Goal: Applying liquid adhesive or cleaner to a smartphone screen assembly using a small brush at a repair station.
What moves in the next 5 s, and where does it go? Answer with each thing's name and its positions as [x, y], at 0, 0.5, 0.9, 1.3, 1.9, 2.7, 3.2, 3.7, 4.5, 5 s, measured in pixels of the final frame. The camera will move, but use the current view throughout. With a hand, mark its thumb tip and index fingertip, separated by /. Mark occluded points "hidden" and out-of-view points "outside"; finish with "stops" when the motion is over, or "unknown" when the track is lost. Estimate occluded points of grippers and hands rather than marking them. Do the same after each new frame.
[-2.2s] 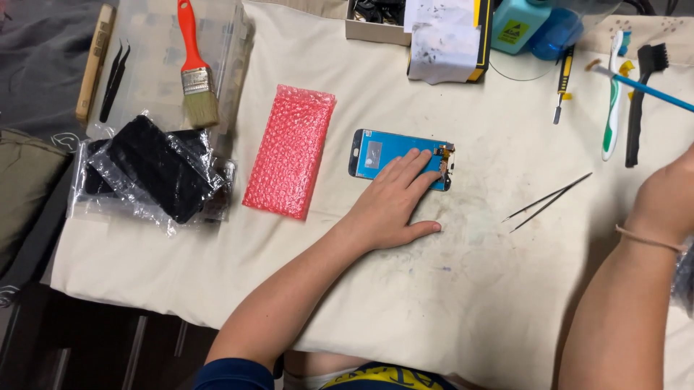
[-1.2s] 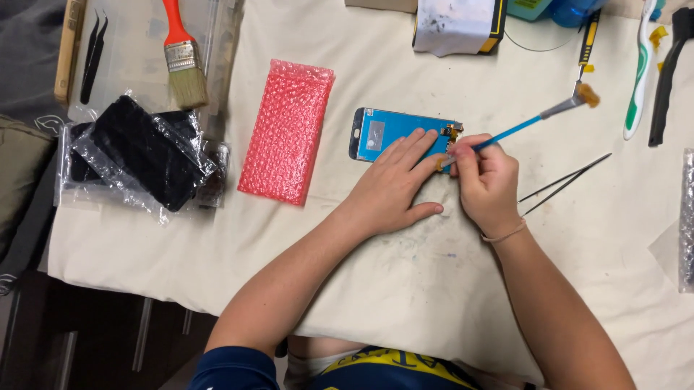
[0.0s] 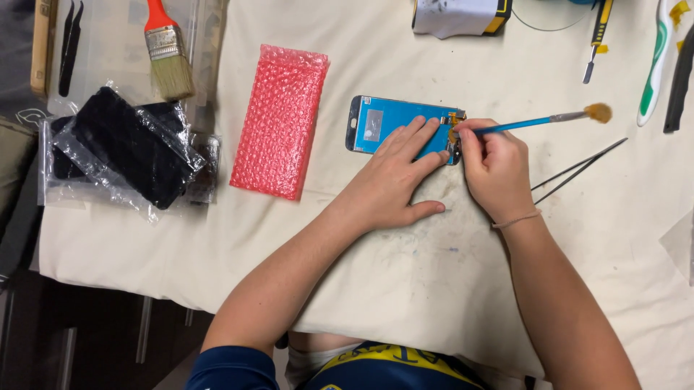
blue-handled small brush: [526, 124] [521, 114] [519, 118] [502, 113] [514, 124] [516, 127] [529, 102] [505, 87] stops
left hand: [443, 208]/[447, 158] [444, 215]/[449, 159] [445, 223]/[448, 162] [445, 223]/[448, 163] [445, 220]/[446, 165] [447, 218]/[446, 165] [447, 216]/[446, 165] [446, 216]/[447, 163] [444, 212]/[444, 166] [418, 206]/[445, 165]
right hand: [467, 128]/[457, 130] [467, 124]/[454, 129] [469, 122]/[456, 131] [461, 132]/[455, 143] [462, 129]/[454, 136] [463, 129]/[454, 142] [478, 128]/[469, 149] [495, 136]/[487, 120] [477, 169]/[452, 137] [474, 184]/[449, 151]

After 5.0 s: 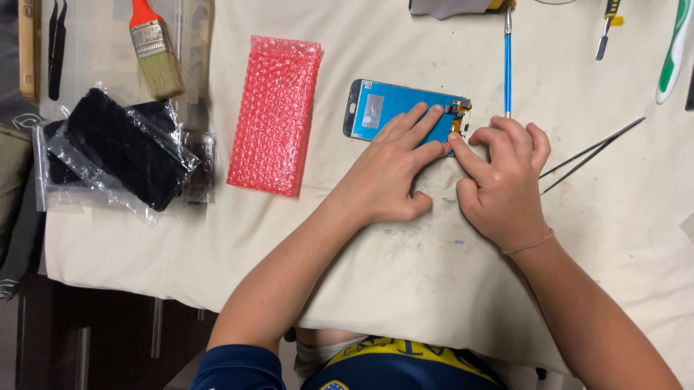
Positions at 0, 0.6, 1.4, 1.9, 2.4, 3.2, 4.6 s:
blue-backed smartphone screen assembly: [406, 117] [406, 117] [406, 117] [404, 116] [404, 109] [415, 102] [420, 107]
black straight tweezers: [591, 151] [591, 151] [591, 151] [591, 151] [591, 151] [591, 151] [573, 147]
left hand: [420, 197]/[447, 153] [415, 198]/[448, 154] [415, 194]/[447, 153] [423, 178]/[457, 121] [444, 160]/[458, 131] [421, 167]/[446, 150] [404, 226]/[443, 172]
right hand: [478, 172]/[451, 138] [480, 166]/[455, 122] [501, 148]/[479, 104] [506, 121]/[497, 126] [472, 125]/[470, 110] [449, 184]/[444, 163] [559, 157]/[559, 145]

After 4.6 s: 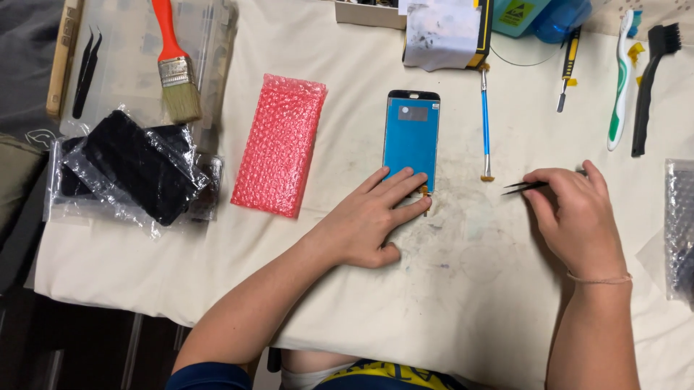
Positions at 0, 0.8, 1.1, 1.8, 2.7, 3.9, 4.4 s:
black straight tweezers: [542, 183] [475, 199] [491, 202] [494, 203] [483, 195] stops
right hand: [531, 191]/[530, 181] [462, 194]/[450, 190] [460, 201]/[453, 188] [459, 195]/[455, 179] [449, 190]/[441, 183] [444, 186]/[440, 186] [444, 186]/[440, 189]

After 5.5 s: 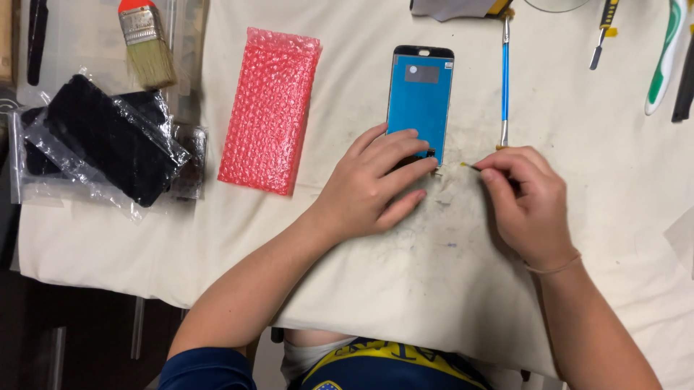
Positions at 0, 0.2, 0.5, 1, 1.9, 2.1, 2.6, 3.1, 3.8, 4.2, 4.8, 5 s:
blue-handled small brush: [505, 81] [505, 81] [505, 81] [505, 81] [505, 81] [505, 81] [505, 81] [505, 81] [505, 81] [516, 69] [507, 147] [497, 154]
black straight tweezers: [510, 181] [484, 195] [480, 199] [480, 198] [498, 208] [477, 228] [455, 239] [446, 225] [464, 232] [429, 224] stops
left hand: [423, 193]/[434, 165] [428, 198]/[432, 174] [429, 197]/[431, 188] [421, 191]/[421, 188] [425, 207]/[448, 193] [435, 223]/[456, 193] [440, 235]/[447, 230] [434, 221]/[440, 216] [418, 202]/[434, 200] [397, 191]/[419, 184] [388, 212]/[432, 171] [387, 218]/[432, 170]
right hand: [488, 169]/[478, 169] [455, 185]/[448, 185] [447, 190]/[439, 189] [450, 189]/[442, 186] [455, 194]/[451, 197] [447, 218]/[449, 218] [608, 182]/[606, 183] outside outside [499, 123]/[505, 133] [446, 155]/[440, 157] [444, 158]/[440, 160]

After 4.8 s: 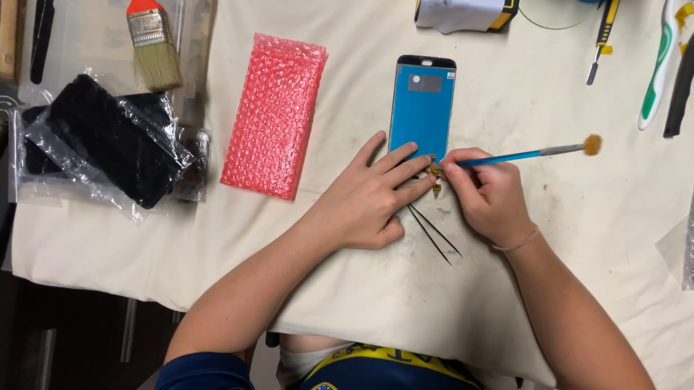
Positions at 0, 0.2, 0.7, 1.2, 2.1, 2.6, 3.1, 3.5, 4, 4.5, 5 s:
blue-handled small brush: [512, 157] [500, 163] [492, 175] [490, 170] [498, 174] [489, 185] [568, 169] [583, 106] [561, 111] outside outside
left hand: [391, 217]/[435, 177] [390, 222]/[435, 176] [389, 228]/[436, 178] [403, 230]/[435, 177] [399, 234]/[435, 174] [399, 233]/[434, 175] [394, 235]/[429, 188] [376, 166]/[395, 160] [388, 170]/[403, 161] [399, 174]/[416, 166] [394, 180]/[420, 167]
right hand: [449, 162]/[443, 164] [448, 165]/[443, 167] [440, 169]/[436, 169] [447, 165]/[441, 166] [448, 165]/[439, 165] [448, 166]/[438, 166] [494, 149]/[483, 152] [533, 136]/[528, 144] [530, 146]/[534, 167] [630, 126]/[598, 122] outside

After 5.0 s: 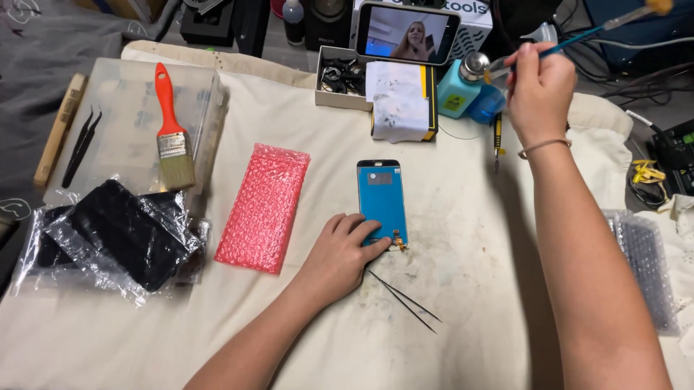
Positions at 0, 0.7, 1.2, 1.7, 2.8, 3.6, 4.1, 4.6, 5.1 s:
blue-handled small brush: [570, 42] [480, 88] [490, 137] [514, 255] [523, 266] [540, 264] [528, 259] [532, 265] [548, 269]
teal dispenser bottle with metal flip cap: [460, 88] [463, 75] [472, 112] [466, 241] [468, 237] [474, 238] stops
left hand: [369, 250]/[389, 238] [364, 259]/[388, 232] [362, 259]/[389, 229] [483, 271]/[468, 202] [477, 253]/[471, 210] [484, 267]/[473, 214] [479, 255]/[464, 213] [483, 260]/[463, 219] [486, 265]/[466, 215]
right hand: [528, 43]/[506, 70] [443, 79]/[482, 84] [463, 122]/[502, 129] [461, 252]/[507, 235] [467, 258]/[520, 250] [476, 244]/[528, 238] [471, 240]/[534, 246] [477, 247]/[527, 246] [527, 259]/[551, 250]

